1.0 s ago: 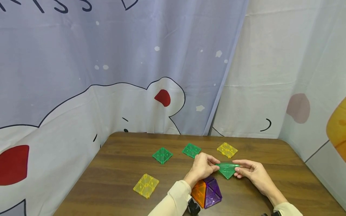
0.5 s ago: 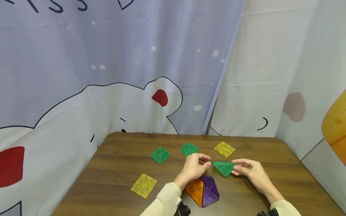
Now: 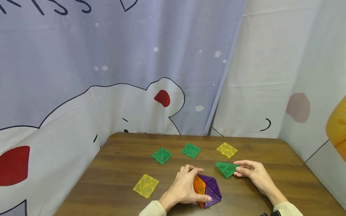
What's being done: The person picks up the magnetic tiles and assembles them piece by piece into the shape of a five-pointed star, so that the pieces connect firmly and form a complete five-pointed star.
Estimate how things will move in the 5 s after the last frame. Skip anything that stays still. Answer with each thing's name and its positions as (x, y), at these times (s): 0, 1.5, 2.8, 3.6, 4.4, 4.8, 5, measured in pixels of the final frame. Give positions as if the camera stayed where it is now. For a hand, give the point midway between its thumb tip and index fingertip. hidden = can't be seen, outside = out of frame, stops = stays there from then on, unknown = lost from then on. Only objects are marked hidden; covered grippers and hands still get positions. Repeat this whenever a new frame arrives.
orange and purple pentagonal tile base: (208, 190) (205, 179) (202, 182) (200, 190) stops
green magnetic tile pair: (227, 169) (218, 175) (216, 187) (217, 195) stops
yellow magnetic tile pair: (227, 150) (227, 150) (227, 150) (223, 156) (219, 161) stops
left hand: (205, 182) (205, 177) (200, 181) (203, 177) (208, 161) stops
right hand: (232, 165) (224, 170) (228, 151) (224, 154) (223, 158) stops

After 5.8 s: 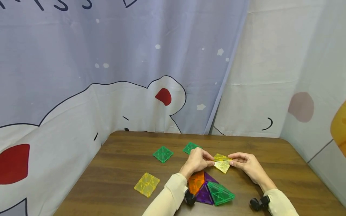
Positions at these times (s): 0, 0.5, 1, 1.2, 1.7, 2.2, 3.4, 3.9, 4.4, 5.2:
orange and purple pentagonal tile base: (202, 187) (202, 187) (202, 187) (202, 187) (203, 183) (203, 180) stops
yellow magnetic tile pair: (222, 163) (222, 162) (223, 164) (223, 163) (223, 164) (220, 170) (218, 173) stops
left hand: (211, 161) (212, 158) (211, 157) (205, 161) (201, 181) (200, 178) (200, 175) (191, 161) (190, 158) (196, 157)
right hand: (226, 159) (226, 158) (226, 158) (227, 158) (226, 159) (225, 165) (223, 166) (226, 155) (224, 151) (215, 148)

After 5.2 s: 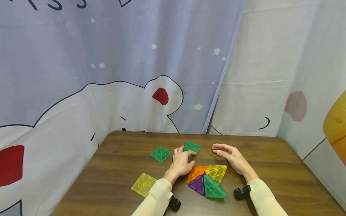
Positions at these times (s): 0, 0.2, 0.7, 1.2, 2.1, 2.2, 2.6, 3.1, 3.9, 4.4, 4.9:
green magnetic tile pair: (192, 148) (193, 149) (200, 155) (198, 157) (200, 157) stops
right hand: (213, 148) (210, 150) (206, 152) (206, 154) (206, 154) (206, 154) (206, 154) (207, 154) (208, 153) (208, 153) (213, 148)

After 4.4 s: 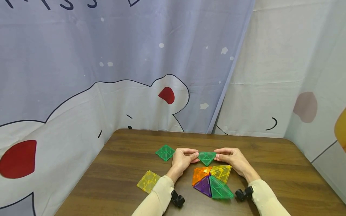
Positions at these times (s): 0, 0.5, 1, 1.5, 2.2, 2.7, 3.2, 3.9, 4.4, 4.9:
orange and purple pentagonal tile base: (205, 179) (205, 179) (205, 179) (205, 179) (206, 179) (207, 177) (208, 177) (208, 177) (209, 173) (210, 172)
green magnetic tile pair: (220, 189) (220, 189) (220, 189) (220, 188) (222, 182) (224, 175) (222, 171) (222, 171) (224, 171) (226, 171)
yellow magnetic tile pair: (222, 172) (222, 172) (222, 172) (221, 172) (216, 165) (213, 159) (209, 157) (209, 157) (214, 157) (218, 157)
green magnetic tile pair: (207, 158) (207, 158) (207, 157) (206, 158) (202, 155) (195, 160) (195, 166) (196, 164) (199, 158) (201, 156)
left hand: (196, 151) (196, 152) (196, 152) (196, 151) (190, 150) (184, 154) (185, 158) (189, 158) (190, 156) (180, 148)
right hand: (213, 153) (219, 148) (234, 161) (223, 186) (224, 177) (225, 170) (223, 165) (220, 168) stops

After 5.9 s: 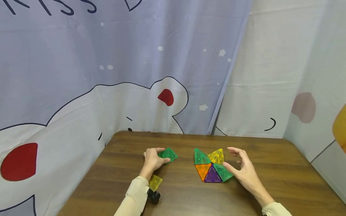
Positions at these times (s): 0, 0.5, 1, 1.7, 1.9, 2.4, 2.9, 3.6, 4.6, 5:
green magnetic tile pair: (169, 155) (173, 160) (173, 167) (175, 169) (175, 172) (175, 171) (176, 170) (181, 161) stops
left hand: (166, 153) (169, 156) (169, 163) (169, 165) (169, 166) (169, 166) (170, 165) (174, 157) (172, 153) (173, 153)
right hand: (223, 154) (195, 153) (179, 168) (181, 175) (181, 175) (181, 172) (182, 169) (187, 160) (192, 153) (226, 139)

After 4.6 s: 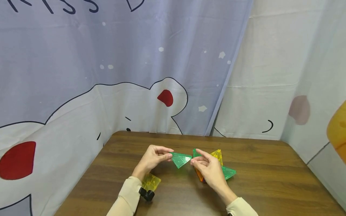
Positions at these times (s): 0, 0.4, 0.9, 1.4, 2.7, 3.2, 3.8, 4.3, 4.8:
orange and purple pentagonal tile base: (200, 175) (200, 175) (204, 173) (196, 173) (195, 165) stops
green magnetic tile pair: (229, 173) (229, 173) (221, 174) (210, 177) (205, 171) stops
yellow magnetic tile pair: (217, 156) (217, 156) (216, 159) (213, 163) stops
green magnetic tile pair: (196, 154) (196, 154) (199, 157) (197, 155) (202, 150) stops
green magnetic tile pair: (181, 160) (182, 159) (184, 162) (187, 164) (189, 154) stops
yellow magnetic tile pair: (151, 182) (151, 182) (151, 182) (151, 182) (151, 182) (151, 182) (151, 183) (153, 182) (159, 181)
left hand: (171, 153) (172, 153) (174, 155) (179, 158) (175, 149) (162, 156) (151, 174) (153, 178) (154, 178)
right hand: (191, 154) (225, 139) (223, 157) (214, 161) (212, 158) (206, 144) (170, 164) (163, 174) (166, 175)

